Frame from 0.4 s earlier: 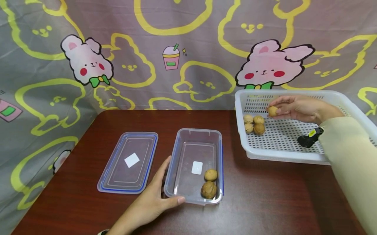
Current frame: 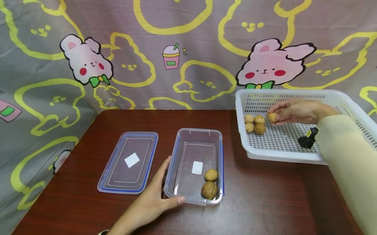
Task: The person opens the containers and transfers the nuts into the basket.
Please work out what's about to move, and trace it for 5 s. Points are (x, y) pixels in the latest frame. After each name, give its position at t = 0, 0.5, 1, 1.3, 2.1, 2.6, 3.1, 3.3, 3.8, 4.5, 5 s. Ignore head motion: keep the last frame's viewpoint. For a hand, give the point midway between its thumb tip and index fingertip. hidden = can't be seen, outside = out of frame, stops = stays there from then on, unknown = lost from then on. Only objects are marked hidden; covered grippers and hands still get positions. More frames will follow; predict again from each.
light brown walnut: (211, 175) (211, 175) (211, 175) (211, 175) (211, 175) (211, 175) (211, 175) (211, 175) (211, 175) (198, 182) (195, 184)
right hand: (271, 116) (268, 120) (268, 120) (272, 117) (262, 100) (230, 125) (205, 156) (200, 161) (198, 172) (194, 181) (195, 185)

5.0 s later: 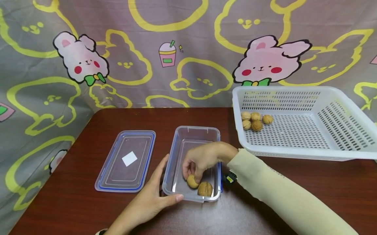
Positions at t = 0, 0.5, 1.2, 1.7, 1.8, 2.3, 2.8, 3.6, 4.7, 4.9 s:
light brown walnut: (193, 181) (194, 183) (189, 170) (205, 149) (216, 139) (265, 102) (275, 113) (271, 127) stops
right hand: (193, 183) (193, 186) (188, 172) (204, 148) (213, 139) (266, 100) (275, 111) (270, 126) (269, 122) (269, 122)

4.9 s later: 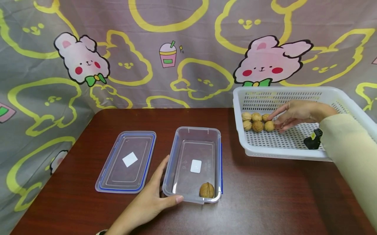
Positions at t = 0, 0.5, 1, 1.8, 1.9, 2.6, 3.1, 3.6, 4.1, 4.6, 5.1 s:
large darker walnut: (207, 191) (207, 191) (207, 191) (207, 191) (207, 191) (207, 191) (206, 191) (198, 189) (198, 188) (194, 180) (204, 159)
right hand: (270, 123) (271, 114) (253, 115) (207, 160) (204, 166) (196, 184) (196, 189) (196, 190) (197, 192) (194, 182) (203, 159)

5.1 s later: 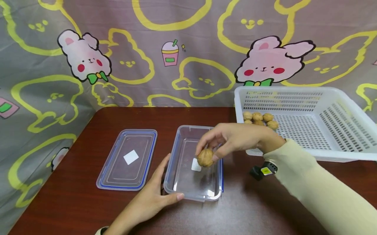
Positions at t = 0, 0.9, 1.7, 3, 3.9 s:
large darker walnut: (205, 157) (280, 101) (283, 113) (280, 120) (281, 119)
right hand: (205, 158) (279, 99) (283, 111) (278, 119) (283, 114)

